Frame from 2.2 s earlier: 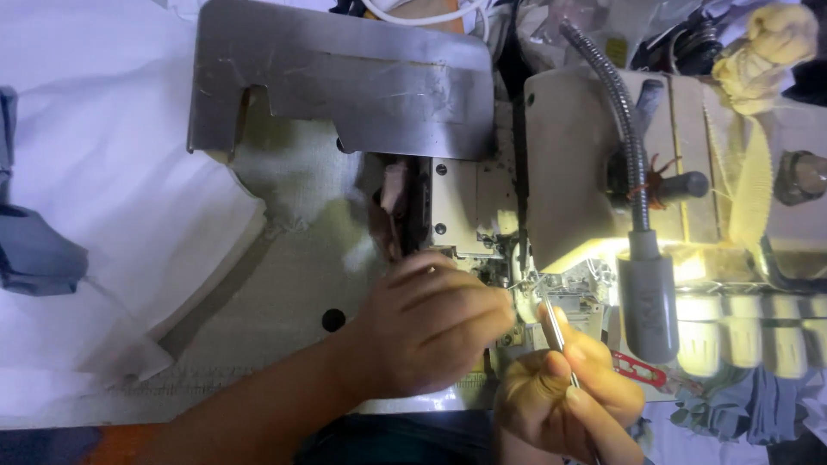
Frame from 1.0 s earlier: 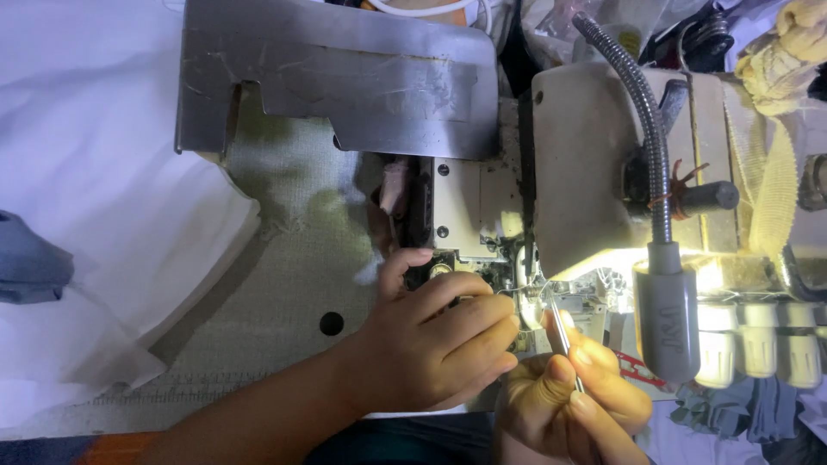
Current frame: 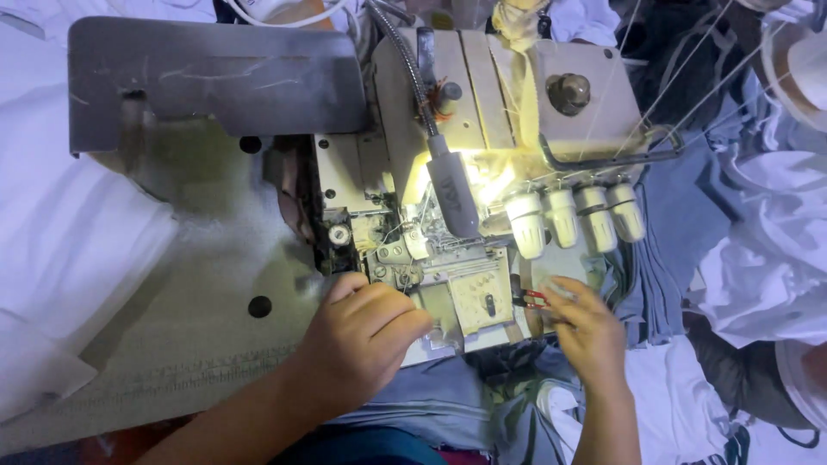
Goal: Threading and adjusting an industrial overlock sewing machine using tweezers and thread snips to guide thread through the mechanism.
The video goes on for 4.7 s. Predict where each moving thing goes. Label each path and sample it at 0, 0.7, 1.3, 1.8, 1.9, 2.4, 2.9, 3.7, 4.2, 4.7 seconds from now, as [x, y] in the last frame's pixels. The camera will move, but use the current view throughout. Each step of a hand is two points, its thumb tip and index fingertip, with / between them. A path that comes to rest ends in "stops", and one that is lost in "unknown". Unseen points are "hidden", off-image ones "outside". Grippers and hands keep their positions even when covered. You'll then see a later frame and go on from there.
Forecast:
metal tweezers: hidden [528, 350] [500, 344] [479, 339] [479, 334] [487, 339] [481, 346] [600, 318] [581, 289] [543, 370]
red thread snips: [532, 298] [493, 355] [436, 421] [459, 362] [463, 354] [463, 349] [458, 356] [573, 322] [555, 304] [555, 304]
white sewing thread: [416, 265] [436, 275] hidden hidden hidden hidden hidden hidden hidden [435, 287]
left hand: [409, 316]/[421, 327] [452, 312]/[444, 331] [433, 291]/[429, 317] [431, 308]/[433, 325] [433, 313]/[438, 330] [433, 313]/[429, 333] [426, 307]/[426, 328] [389, 316]/[409, 331] [403, 320]/[405, 317] [417, 315]/[424, 304]
right hand: [563, 320]/[544, 286] [502, 362]/[465, 354] [419, 436]/[410, 415] [476, 347]/[438, 367] [486, 338]/[441, 358] [477, 346]/[448, 369] [470, 351]/[443, 374] [573, 316]/[569, 311] [572, 302]/[589, 265] [537, 351]/[588, 382]

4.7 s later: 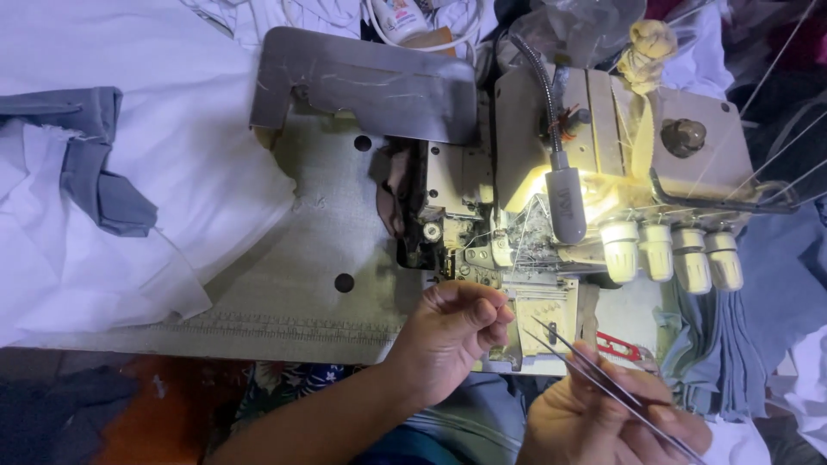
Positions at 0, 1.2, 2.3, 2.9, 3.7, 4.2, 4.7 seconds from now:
metal tweezers: [610, 387] [555, 381] [535, 280] [530, 271] [523, 269] stops
white sewing thread: [514, 287] [496, 290] [492, 223] [486, 220] stops
left hand: [493, 309]/[501, 301] [486, 296]/[492, 302] [469, 254]/[480, 244] [466, 248]/[475, 252] [462, 249]/[474, 254] stops
right hand: [608, 367]/[657, 410] [539, 407]/[607, 402] [537, 270]/[545, 280] [539, 280]/[561, 296] [530, 281]/[543, 297] [519, 281]/[536, 296] [528, 267]/[540, 282]

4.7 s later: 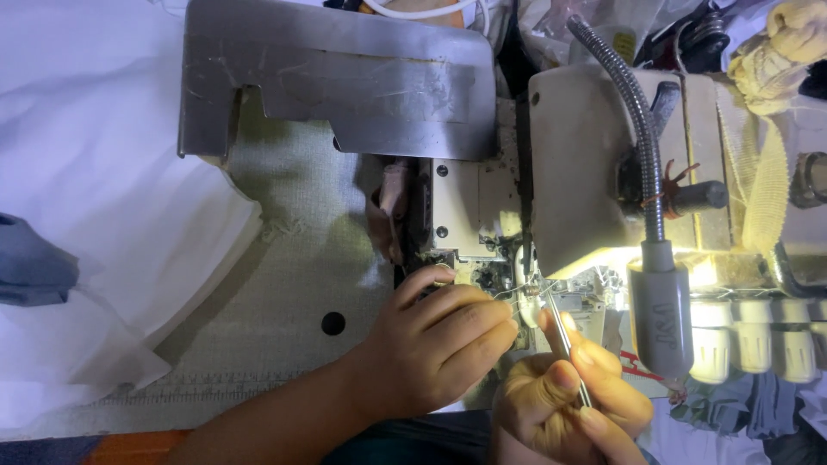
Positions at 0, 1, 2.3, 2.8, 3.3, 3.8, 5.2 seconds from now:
metal tweezers: [572, 363] [576, 366] [577, 359] [591, 365] [581, 343] [634, 400] [561, 428]
white sewing thread: [519, 291] [520, 292] [525, 286] [526, 289] [531, 280] [517, 287] [497, 286]
left hand: [493, 333]/[509, 331] [506, 333]/[510, 332] [512, 345]/[516, 337] [519, 336]/[522, 338] [508, 342]/[523, 342] [485, 310]/[507, 318] [468, 281]/[458, 283]
right hand: [587, 369]/[606, 393] [584, 367]/[604, 387] [588, 365]/[595, 365] [593, 367]/[545, 359] [539, 353]/[607, 377] [642, 417]/[696, 439] [560, 420]/[572, 395]

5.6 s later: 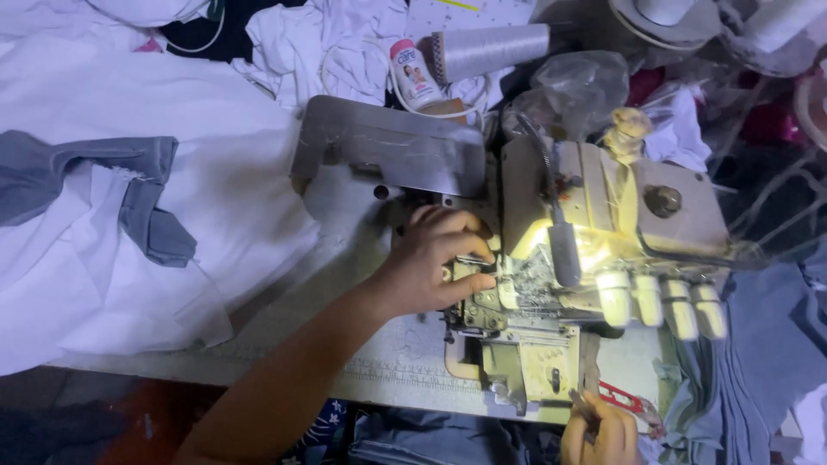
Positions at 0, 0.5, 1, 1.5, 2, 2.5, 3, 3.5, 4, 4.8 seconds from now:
metal tweezers: [581, 413] [546, 414] [538, 411] [539, 419] [527, 429] [516, 429] [551, 342] [553, 383] [488, 219] [480, 204]
sewing machine's hinged front cover: [535, 369] [535, 369] [535, 369] [535, 369] [535, 369] [531, 365] [539, 302] [559, 313] stops
white sewing thread: [499, 269] [475, 249] [475, 252] [472, 251] [472, 251] [473, 252] hidden hidden hidden hidden
left hand: [490, 282]/[486, 261] [459, 240]/[465, 246] [460, 241]/[465, 244] [457, 242]/[462, 245] [457, 241]/[461, 246] [459, 242]/[461, 246] [453, 241]/[463, 236] [429, 223]/[443, 221] [409, 201]/[413, 193] [413, 205]/[418, 195]
right hand: [597, 399]/[587, 397] [550, 384]/[555, 385] [544, 381]/[550, 381] [541, 390]/[544, 385] [515, 409]/[535, 393] [510, 407]/[530, 392] [555, 298]/[565, 316] [544, 407]/[547, 400] [488, 221]/[490, 210] [489, 203]/[494, 198]

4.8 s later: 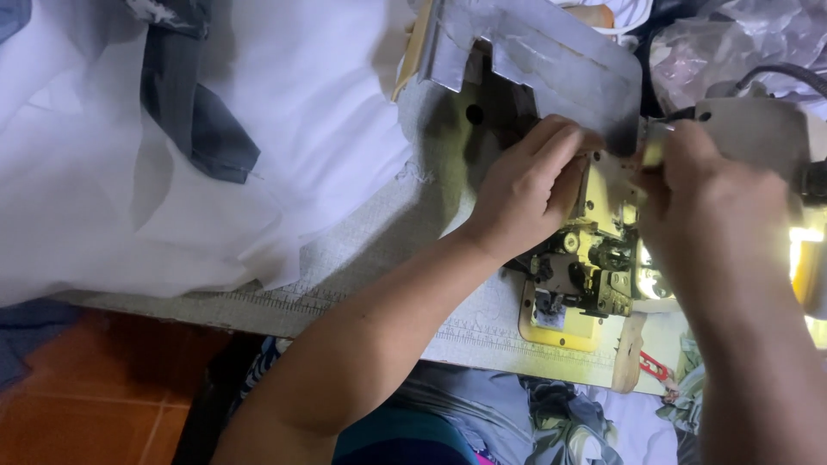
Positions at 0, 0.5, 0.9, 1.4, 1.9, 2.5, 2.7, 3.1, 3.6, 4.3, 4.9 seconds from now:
metal tweezers: [640, 165] [657, 318] [669, 415] [652, 399] [640, 403] [635, 411] [631, 409] [645, 413] [636, 409] [633, 404] [647, 410]
left hand: [580, 154]/[601, 145] [611, 188]/[625, 183] [625, 203]/[652, 178] [594, 196]/[634, 199] [576, 206]/[643, 186] [588, 182]/[643, 154] [590, 173]/[644, 138] [587, 174]/[644, 146] [591, 173]/[639, 158] [621, 223]/[637, 196] [611, 208]/[639, 176]
right hand: [655, 167]/[664, 162] [702, 342]/[688, 329] [670, 447]/[662, 419] [650, 439]/[640, 402] [629, 448]/[636, 423] [606, 437]/[635, 425] [616, 454]/[631, 430] [617, 431]/[643, 430] [612, 442]/[635, 429] [610, 426]/[628, 419] [614, 421]/[634, 415]

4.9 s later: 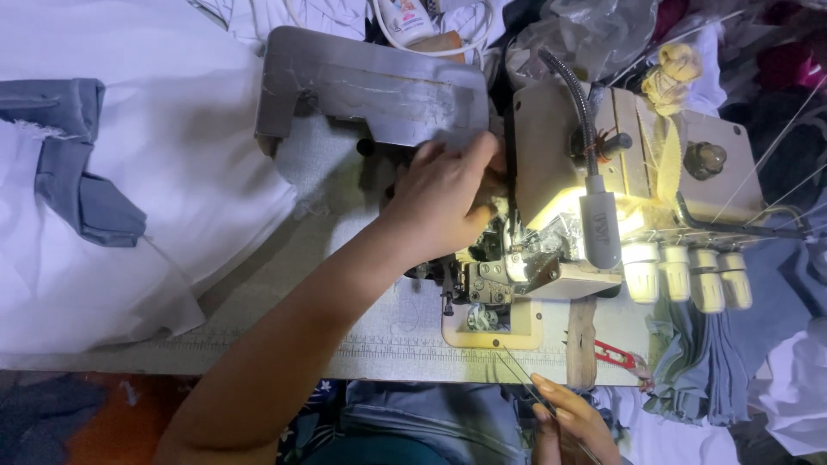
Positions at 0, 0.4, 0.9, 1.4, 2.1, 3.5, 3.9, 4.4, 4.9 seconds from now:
metal tweezers: [536, 394] [539, 396] [537, 396] [535, 395] [513, 382] [459, 354] stops
red thread snips: [616, 355] [616, 355] [616, 355] [616, 355] [616, 355] [629, 350] [663, 379] [524, 289] [498, 257]
left hand: [482, 205]/[490, 170] [480, 194]/[499, 165] [461, 191]/[509, 150] [460, 174]/[487, 157] [448, 185]/[466, 186] [461, 186]/[476, 182] [453, 194]/[476, 190] [458, 198]/[486, 192] [461, 196]/[485, 194]
right hand: [544, 415]/[552, 405] [543, 420]/[551, 408] [539, 415]/[549, 407] [536, 414]/[547, 409] [524, 398]/[535, 396] [657, 375]/[636, 347] [670, 391]/[670, 385] [517, 299]/[540, 291] [500, 255]/[514, 271]

